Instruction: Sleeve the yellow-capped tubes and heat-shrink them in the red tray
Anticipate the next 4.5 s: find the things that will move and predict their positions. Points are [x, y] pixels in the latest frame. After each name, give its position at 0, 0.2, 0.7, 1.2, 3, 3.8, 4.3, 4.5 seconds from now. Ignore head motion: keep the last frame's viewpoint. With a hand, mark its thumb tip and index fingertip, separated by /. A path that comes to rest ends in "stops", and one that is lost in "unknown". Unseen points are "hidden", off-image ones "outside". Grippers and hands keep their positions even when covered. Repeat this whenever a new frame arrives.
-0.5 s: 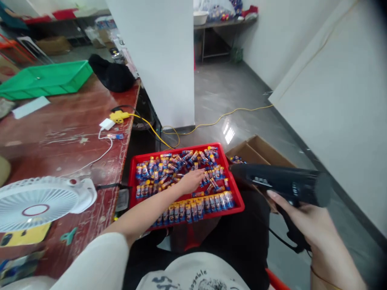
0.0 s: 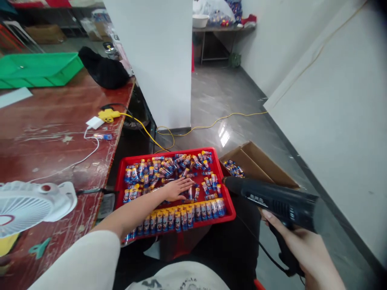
black heat gun: [256, 197] [247, 197] [251, 197] [291, 202] hidden [285, 282] outside [309, 288]
left hand: [187, 197]/[194, 185] [173, 193]/[179, 182] [179, 173]/[181, 164] [199, 195]/[205, 190] [135, 253]/[131, 237] [204, 239]/[198, 213] [209, 233]/[203, 207] [207, 235]/[195, 205]

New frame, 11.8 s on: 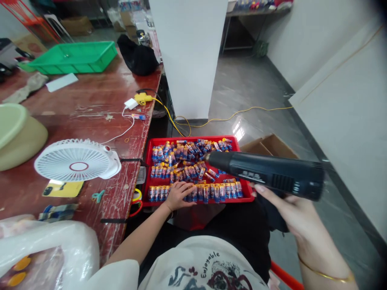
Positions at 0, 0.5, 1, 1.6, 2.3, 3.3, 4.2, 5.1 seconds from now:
black heat gun: hidden hidden [313, 191] [324, 189] [317, 224] [254, 212] [199, 205] [278, 214]
left hand: [195, 202]/[197, 188] [200, 163]/[199, 151] [210, 203]/[214, 186] [206, 163]/[205, 152] [227, 198]/[228, 192] [158, 222]/[156, 226] [150, 228]/[152, 229] [224, 184]/[225, 183]

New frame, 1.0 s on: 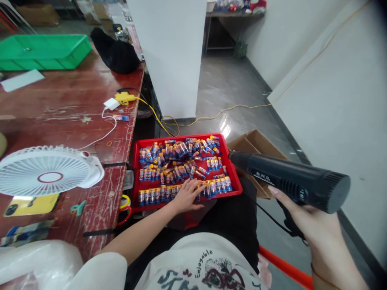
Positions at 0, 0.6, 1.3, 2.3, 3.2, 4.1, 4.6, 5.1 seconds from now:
black heat gun: [290, 179] [299, 176] [296, 208] [242, 205] [190, 204] [263, 203] [306, 203] [304, 204]
left hand: [202, 201]/[204, 183] [195, 162]/[194, 151] [218, 194]/[218, 188] [149, 228]/[147, 232] [141, 236]/[144, 236] [214, 181]/[215, 179] [232, 202]/[237, 186] [219, 205]/[227, 188]
right hand: [273, 186]/[282, 176] [284, 184]/[290, 175] [288, 218]/[289, 211] [242, 221]/[242, 208] [188, 222]/[193, 199] unknown

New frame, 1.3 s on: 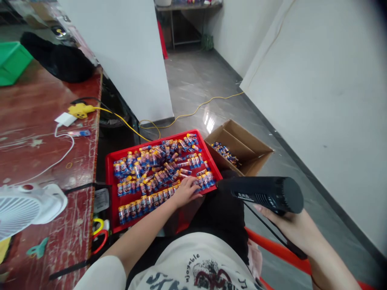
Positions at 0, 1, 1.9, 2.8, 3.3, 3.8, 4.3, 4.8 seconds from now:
black heat gun: [263, 193] [216, 202] [164, 215] [234, 196] [271, 186] [269, 188] [267, 190] hidden
left hand: [200, 193]/[199, 187] [127, 251]/[125, 255] [120, 261]/[125, 259] [194, 182]/[195, 179] [214, 198]/[217, 181] [203, 203]/[208, 185] [203, 205]/[207, 187] [206, 210]/[206, 189]
right hand: [256, 205]/[259, 197] [216, 220]/[217, 205] [161, 236]/[168, 209] unknown

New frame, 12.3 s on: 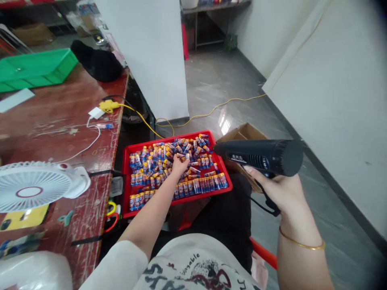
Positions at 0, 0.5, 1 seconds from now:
black heat gun: [261, 155] [265, 158] [282, 163]
left hand: [189, 158]/[180, 151] [217, 188]/[203, 172] [206, 155]/[194, 149]
right hand: [247, 167]/[255, 161] [250, 169]/[256, 161] [265, 172]/[270, 163]

